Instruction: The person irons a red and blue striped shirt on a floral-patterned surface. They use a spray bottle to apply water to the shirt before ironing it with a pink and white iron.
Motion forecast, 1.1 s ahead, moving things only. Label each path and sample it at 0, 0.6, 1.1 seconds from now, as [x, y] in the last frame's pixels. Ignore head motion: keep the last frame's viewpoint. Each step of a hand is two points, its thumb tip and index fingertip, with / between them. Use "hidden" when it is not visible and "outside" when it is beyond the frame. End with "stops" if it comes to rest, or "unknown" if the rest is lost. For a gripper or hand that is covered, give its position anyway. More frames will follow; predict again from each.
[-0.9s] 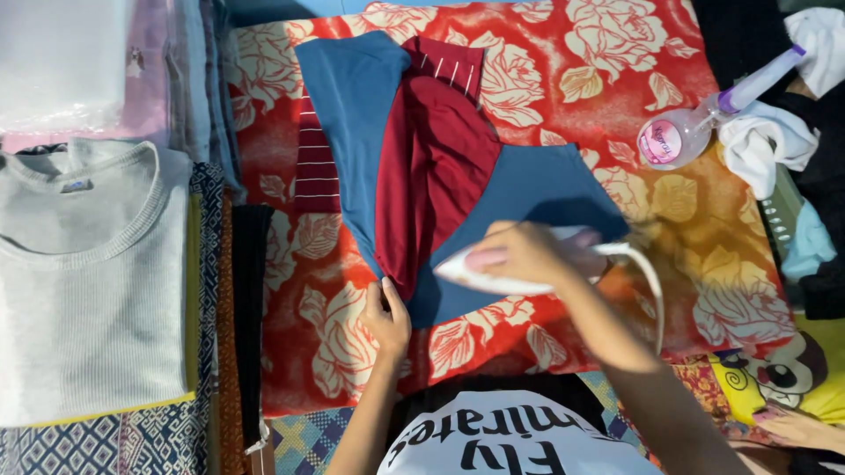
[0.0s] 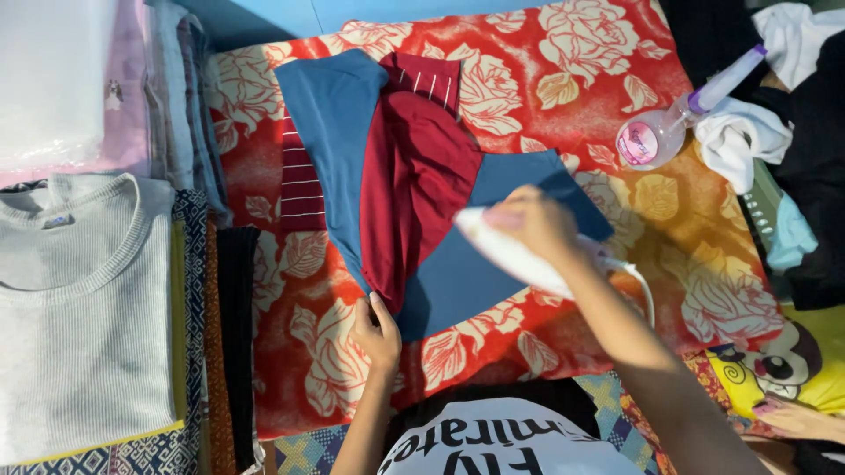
pink and white iron: [531, 252] [636, 222] [656, 228]
left hand: [370, 297]/[380, 311] [342, 233]/[336, 240] [498, 268]/[498, 247]
right hand: [493, 228]/[499, 212] [633, 167]/[651, 165] [461, 147]/[468, 116]

